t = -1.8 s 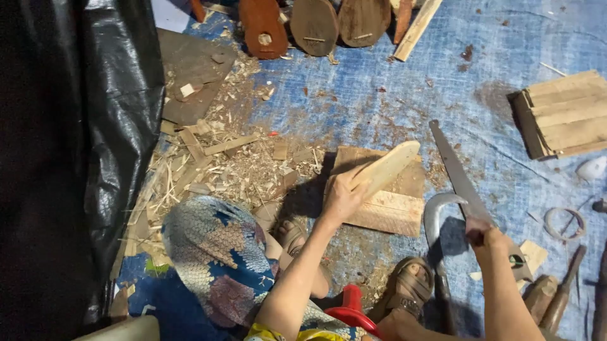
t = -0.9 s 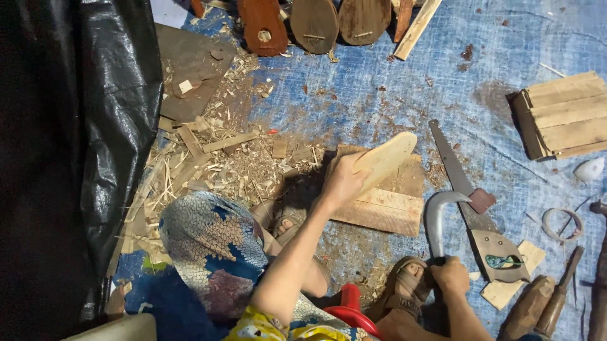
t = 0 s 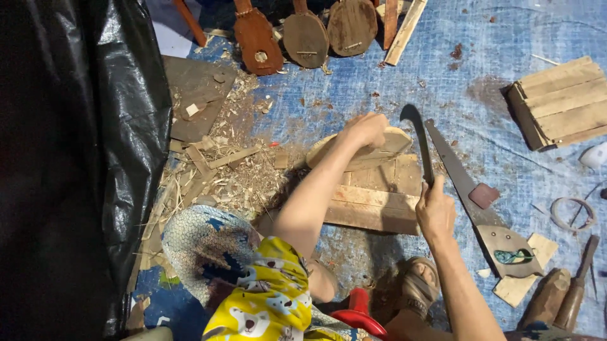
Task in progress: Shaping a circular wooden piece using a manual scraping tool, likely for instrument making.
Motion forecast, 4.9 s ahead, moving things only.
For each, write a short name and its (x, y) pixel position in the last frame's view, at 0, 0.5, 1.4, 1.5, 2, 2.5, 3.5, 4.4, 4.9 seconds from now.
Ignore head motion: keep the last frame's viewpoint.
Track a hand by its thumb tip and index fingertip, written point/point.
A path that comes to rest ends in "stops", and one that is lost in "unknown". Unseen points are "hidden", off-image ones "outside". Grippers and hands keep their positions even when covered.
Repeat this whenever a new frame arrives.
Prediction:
oval wooden board: (365, 150) (360, 149) (358, 153) (359, 152) (350, 152) stops
curved hooked machete: (428, 170) (421, 167) (425, 157) (427, 154) (409, 158) (401, 159) (397, 150) (415, 173) (447, 204)
left hand: (376, 142)/(380, 135) (366, 144)/(369, 135) (365, 145)/(372, 139) (365, 143)/(369, 138) (354, 144)/(357, 138) (349, 149)/(354, 143) (349, 147)/(354, 141) (354, 149)/(357, 139) (351, 150)/(352, 146)
right hand: (424, 186)/(429, 187) (422, 183)/(428, 181) (425, 173)/(429, 171) (426, 173)/(431, 169) (412, 174)/(418, 172) (410, 175)/(411, 169) (413, 168)/(413, 160) (424, 181)/(422, 182) (448, 207)/(452, 210)

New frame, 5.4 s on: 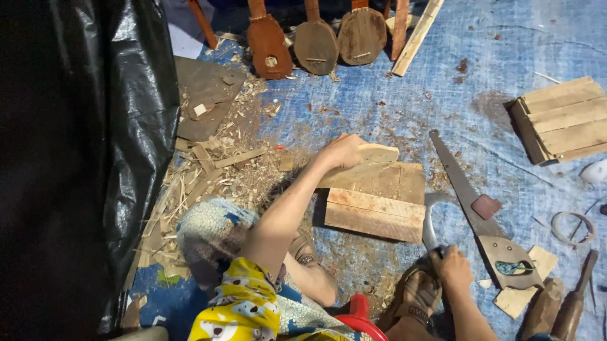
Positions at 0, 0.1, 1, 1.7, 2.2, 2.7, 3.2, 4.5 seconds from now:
oval wooden board: (358, 165) (359, 166) (369, 168) (384, 175) (382, 178) (387, 174) (387, 175) (380, 178)
reddish sandpaper piece: (486, 207) (486, 207) (486, 201) (432, 159) (429, 173) (434, 178) (447, 164) (428, 165)
left hand: (350, 160)/(366, 154) (353, 160)/(364, 155) (361, 166)/(369, 167) (392, 167)/(400, 164) (392, 168)/(398, 164) (393, 165)/(396, 161) (396, 167)/(402, 161) (390, 172)/(392, 164)
right hand: (432, 253)/(449, 254) (453, 236)/(469, 239) (487, 213)/(493, 211) (436, 175)/(432, 155) (431, 188)/(428, 164) (441, 188)/(432, 177) (445, 177)/(455, 167) (432, 158)/(444, 150)

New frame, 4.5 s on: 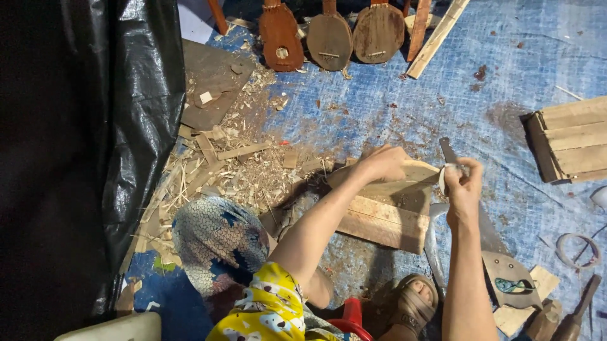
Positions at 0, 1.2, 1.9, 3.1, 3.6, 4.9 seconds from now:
reddish sandpaper piece: (448, 177) (446, 182) (445, 170) (448, 182) (451, 194) (446, 174)
right hand: (448, 166)/(461, 159) (448, 198)/(446, 178) (450, 183)/(445, 159) (454, 194)/(446, 172) (457, 217)/(454, 193) (445, 188)/(447, 165)

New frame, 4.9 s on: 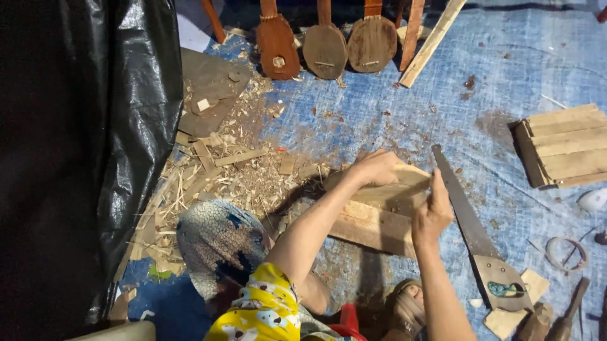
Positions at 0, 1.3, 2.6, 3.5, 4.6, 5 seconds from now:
right hand: (434, 191)/(434, 169) (437, 197)/(434, 175) (441, 197)/(447, 191) (432, 186)/(432, 167) (434, 188)/(429, 168) (433, 185)/(427, 163)

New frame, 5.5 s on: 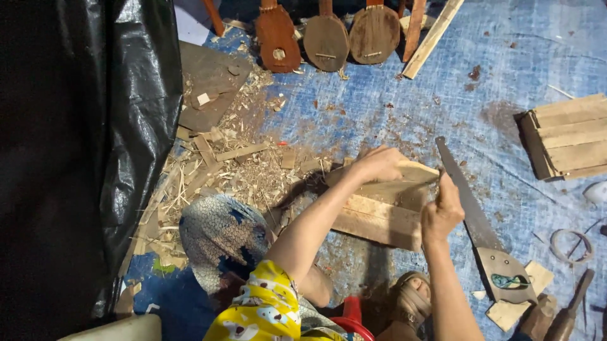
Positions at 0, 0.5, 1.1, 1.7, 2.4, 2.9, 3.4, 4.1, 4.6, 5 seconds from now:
reddish sandpaper piece: (441, 177) (439, 184) (442, 185) (439, 174) (459, 183) (448, 179) (436, 177) (442, 173) (440, 176) (437, 176)
right hand: (449, 192)/(439, 168) (444, 197)/(436, 174) (443, 200)/(446, 173) (440, 190)/(438, 168) (460, 192)/(468, 191) (447, 191)/(455, 169) (439, 190)/(437, 168) stops

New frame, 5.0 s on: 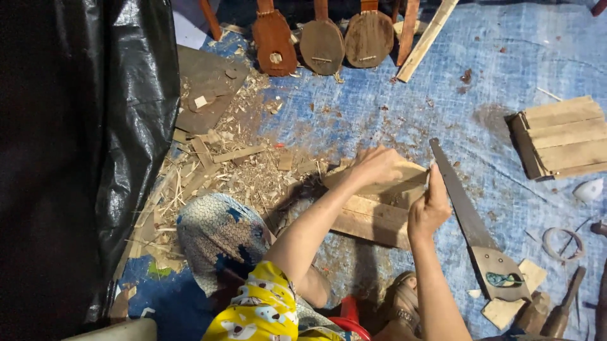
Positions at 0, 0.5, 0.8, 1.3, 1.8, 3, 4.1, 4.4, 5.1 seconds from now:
oval wooden board: (381, 181) (382, 181) (381, 182) (382, 181) (381, 185) (382, 181) (381, 181) (384, 176) (362, 182)
reddish sandpaper piece: (430, 174) (435, 183) (431, 173) (440, 193) (433, 173) (440, 171) (441, 189) (503, 221) (480, 234)
left hand: (398, 176)/(399, 169) (398, 176)/(398, 169) (396, 176)/(394, 172) (399, 177)/(400, 169) (399, 178)/(398, 171) (399, 177)/(396, 168) (395, 178)/(389, 170) (382, 167)/(389, 154) (358, 174)/(352, 168)
right hand: (434, 187)/(432, 163) (438, 195)/(433, 172) (434, 184)/(434, 161) (440, 207)/(441, 188) (436, 190)/(434, 165) (440, 191)/(443, 160) (444, 207)/(443, 182) (497, 234)/(504, 219) (488, 253)/(491, 256)

